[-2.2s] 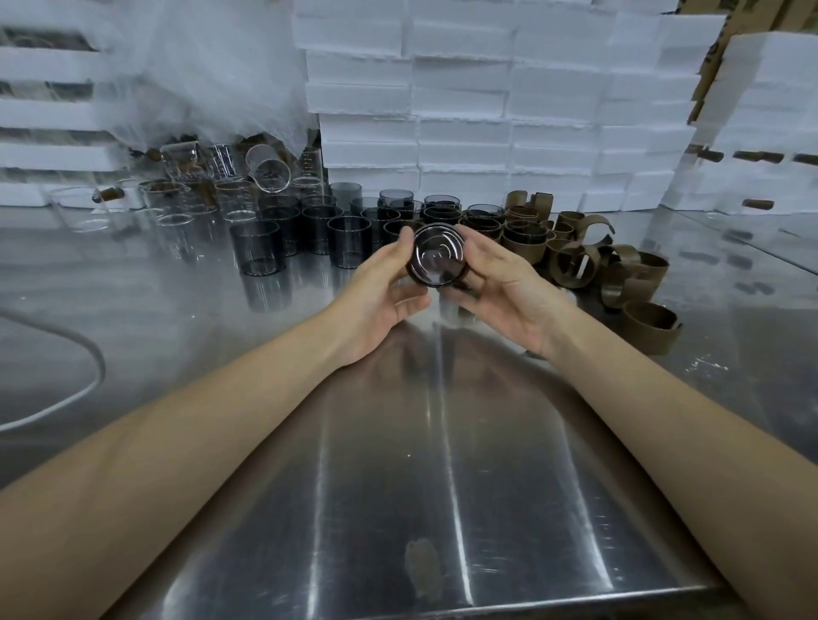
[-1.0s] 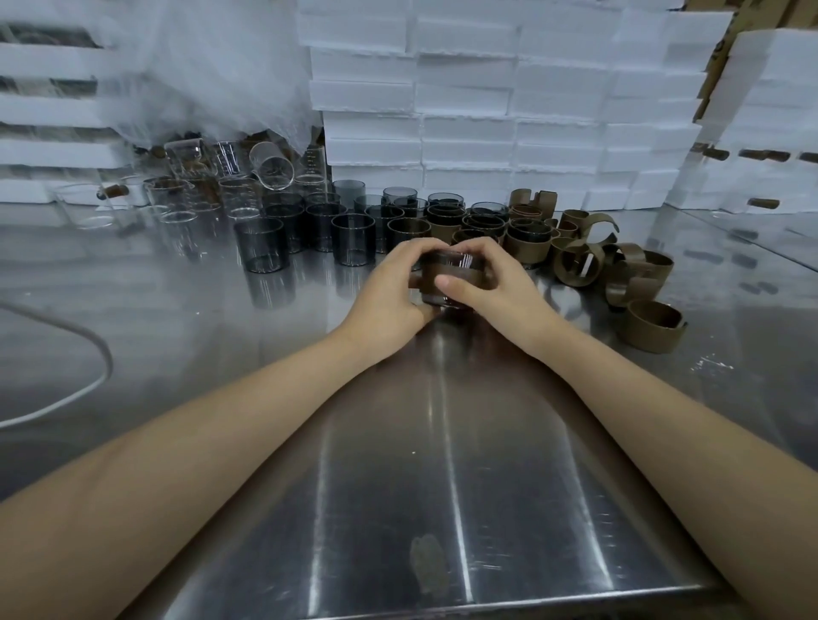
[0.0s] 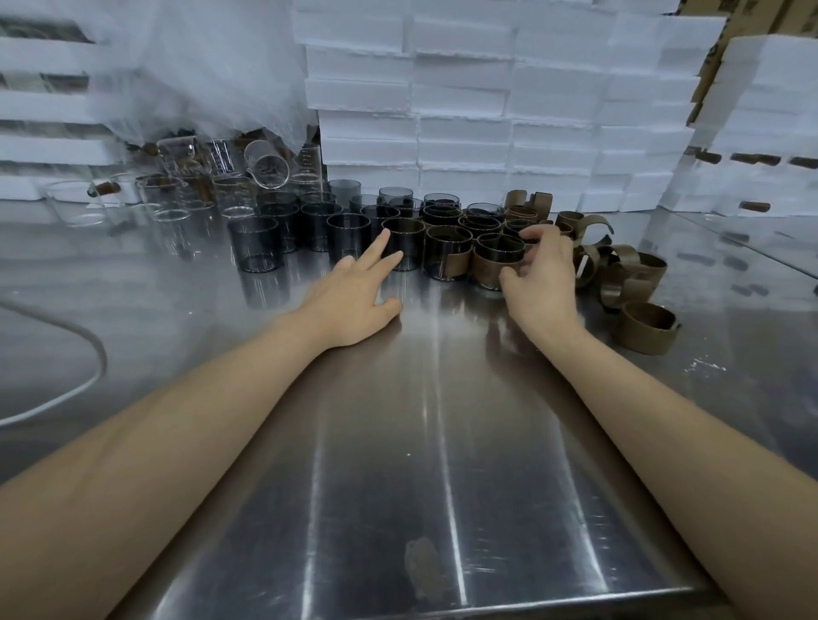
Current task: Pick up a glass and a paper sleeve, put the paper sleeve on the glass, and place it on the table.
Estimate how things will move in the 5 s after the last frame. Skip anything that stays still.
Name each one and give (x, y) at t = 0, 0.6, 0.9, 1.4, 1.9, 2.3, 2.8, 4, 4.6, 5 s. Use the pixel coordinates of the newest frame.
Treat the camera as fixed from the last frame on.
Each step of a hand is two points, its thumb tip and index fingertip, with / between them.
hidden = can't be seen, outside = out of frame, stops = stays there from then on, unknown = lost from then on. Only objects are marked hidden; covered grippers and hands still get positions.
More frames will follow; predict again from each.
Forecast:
smoked glass: (404, 243) (404, 243) (404, 243) (386, 254) (433, 286) (452, 260) (454, 269) (426, 295) (436, 281) (448, 271)
left hand: (400, 292)/(401, 243) (397, 290)/(404, 280) (398, 292)/(405, 279) (409, 276)/(387, 246) (435, 296)/(428, 259) (454, 294)/(446, 224) (445, 298)/(449, 230) (442, 269)/(425, 263) (459, 311)/(438, 255) (448, 291)/(456, 257)
right hand: (511, 269)/(518, 235) (450, 300)/(433, 272) (443, 300)/(432, 267) (440, 301)/(435, 266) (445, 313)/(430, 266) (431, 293)/(450, 230) (434, 305)/(439, 241) (421, 310)/(404, 247) (426, 320)/(419, 251) (425, 322)/(427, 252)

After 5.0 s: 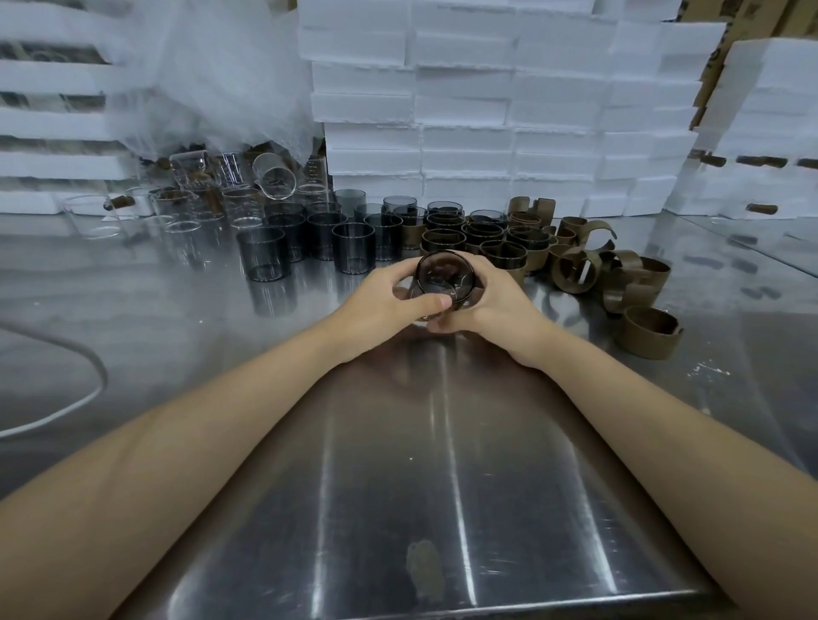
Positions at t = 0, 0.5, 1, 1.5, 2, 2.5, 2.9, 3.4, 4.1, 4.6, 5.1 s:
smoked glass: (444, 280) (444, 265) (443, 274) (437, 277) (431, 282) (426, 288) (424, 287) (424, 295) (429, 284) (432, 277) (441, 276)
left hand: (450, 297)/(457, 264) (438, 265)/(435, 230) (454, 297)/(439, 235) (422, 259)/(443, 251) (461, 299)/(447, 258) (423, 252)/(442, 265) (462, 308)/(447, 267) (448, 260)/(455, 271) (478, 298)/(476, 256) (464, 299)/(438, 269) (471, 280)/(474, 275)
right hand: (427, 328)/(428, 260) (446, 265)/(433, 261) (460, 245)/(427, 282) (452, 251)/(427, 293) (450, 255)/(418, 296) (446, 263)/(419, 305) (445, 271)/(412, 301) (444, 274)/(413, 300) (446, 298)/(449, 268) (428, 325)/(450, 288) (460, 316)/(441, 244)

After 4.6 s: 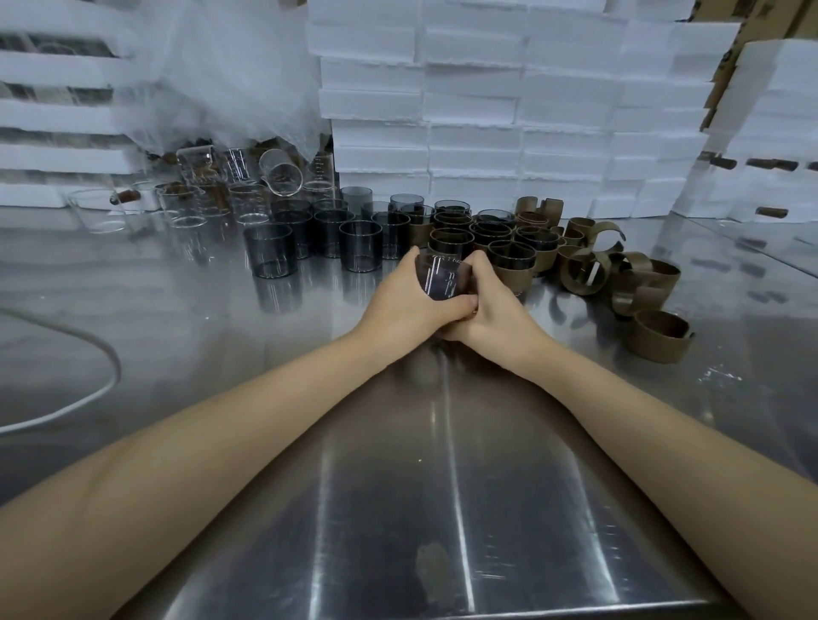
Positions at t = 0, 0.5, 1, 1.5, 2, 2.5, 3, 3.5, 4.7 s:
smoked glass: (441, 276) (450, 276) (430, 262) (454, 276) (439, 263) (466, 273) (447, 274) (453, 275) (443, 283)
left hand: (473, 299)/(447, 268) (481, 280)/(484, 276) (454, 243)/(443, 255) (470, 265)/(443, 262) (420, 236)/(431, 252) (478, 286)/(461, 230) (483, 302)/(468, 271) (482, 292)/(452, 220) (445, 276)/(445, 246)
right hand: (436, 324)/(459, 288) (469, 316)/(450, 244) (473, 292)/(448, 265) (443, 313)/(454, 236) (422, 306)/(432, 248) (456, 295)/(467, 283) (440, 326)/(463, 284) (466, 308)/(447, 298) (546, 289)/(563, 273)

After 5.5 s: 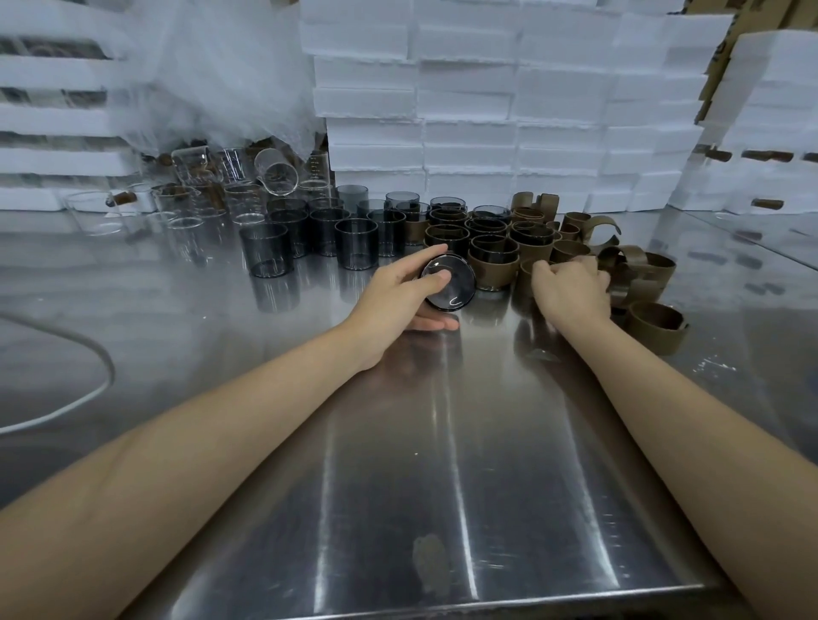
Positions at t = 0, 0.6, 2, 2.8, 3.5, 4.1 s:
smoked glass: (447, 281) (447, 280) (448, 277) (452, 274) (457, 263) (458, 263)
brown paper sleeve: (552, 284) (491, 242) (457, 260) (454, 270) (458, 261) (458, 261)
left hand: (448, 273)/(450, 242) (450, 269)/(449, 243) (452, 266)/(452, 244) (447, 293)/(451, 244) (439, 252)/(459, 256) (438, 244)/(452, 257)
right hand: (542, 263)/(539, 288) (498, 241)/(487, 249) (467, 253)/(453, 269) (471, 251)/(466, 277) (474, 238)/(445, 252) (492, 223)/(440, 244)

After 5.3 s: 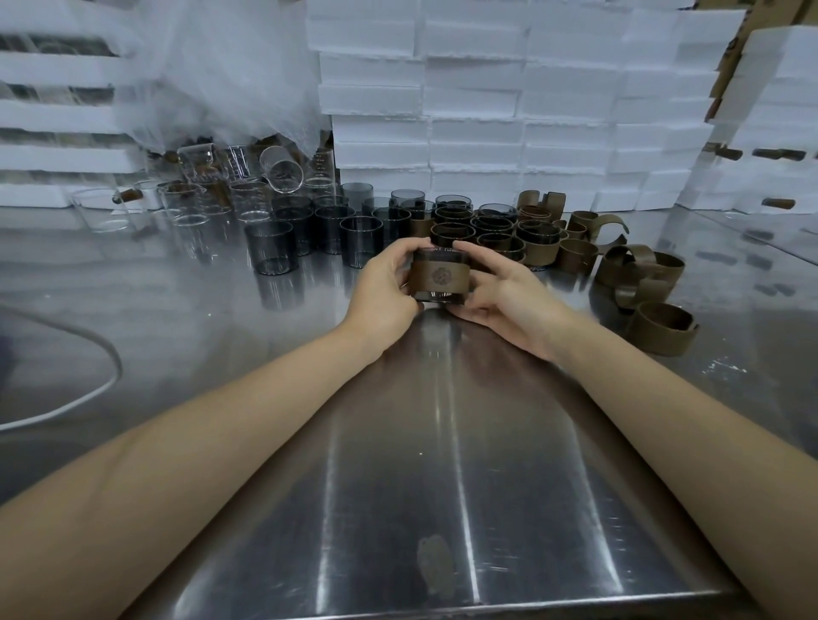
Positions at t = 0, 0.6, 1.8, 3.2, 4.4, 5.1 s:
smoked glass: (440, 275) (445, 275) (476, 275) (479, 245) stops
smoked glass: (362, 240) (362, 240) (362, 241) (424, 284) (466, 278) (450, 294)
brown paper sleeve: (440, 277) (446, 277) (474, 283) (480, 253) stops
left hand: (430, 308)/(434, 249) (423, 314)/(435, 253) (377, 284)/(383, 229) (440, 293)/(409, 278) (446, 286)/(451, 264) (446, 266)/(435, 263)
right hand: (466, 308)/(450, 246) (474, 296)/(449, 256) (455, 293)/(486, 275) (470, 308)/(459, 259) (445, 321)/(451, 260) (449, 305)/(428, 254)

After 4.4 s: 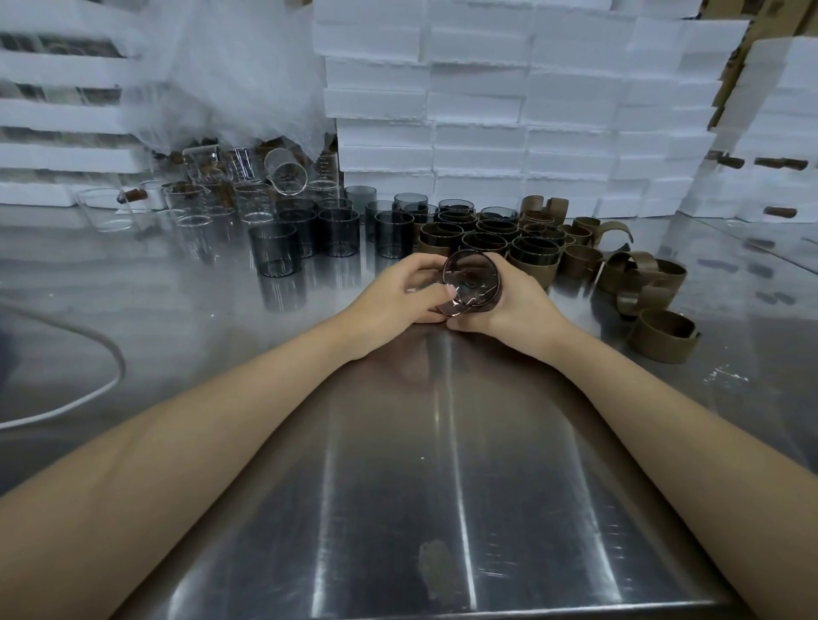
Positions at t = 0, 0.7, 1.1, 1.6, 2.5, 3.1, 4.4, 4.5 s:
smoked glass: (469, 283) (454, 299) (446, 307) (454, 288) (459, 290) (452, 297) (437, 280) (425, 274)
brown paper sleeve: (582, 262) (582, 262) (582, 262) (582, 262) (582, 262) (578, 262) (590, 245) (613, 225)
left hand: (449, 290)/(454, 269) (450, 271)/(438, 267) (468, 297)/(446, 272) (470, 318)/(455, 253) (438, 266)/(468, 255) (445, 253)/(464, 271) (424, 249)/(428, 253) (404, 241)/(423, 253)
right hand: (447, 325)/(454, 264) (451, 310)/(431, 258) (471, 310)/(428, 256) (455, 314)/(439, 268) (476, 312)/(449, 276) (558, 288)/(552, 270) (581, 260)/(569, 251) (602, 231)/(593, 222)

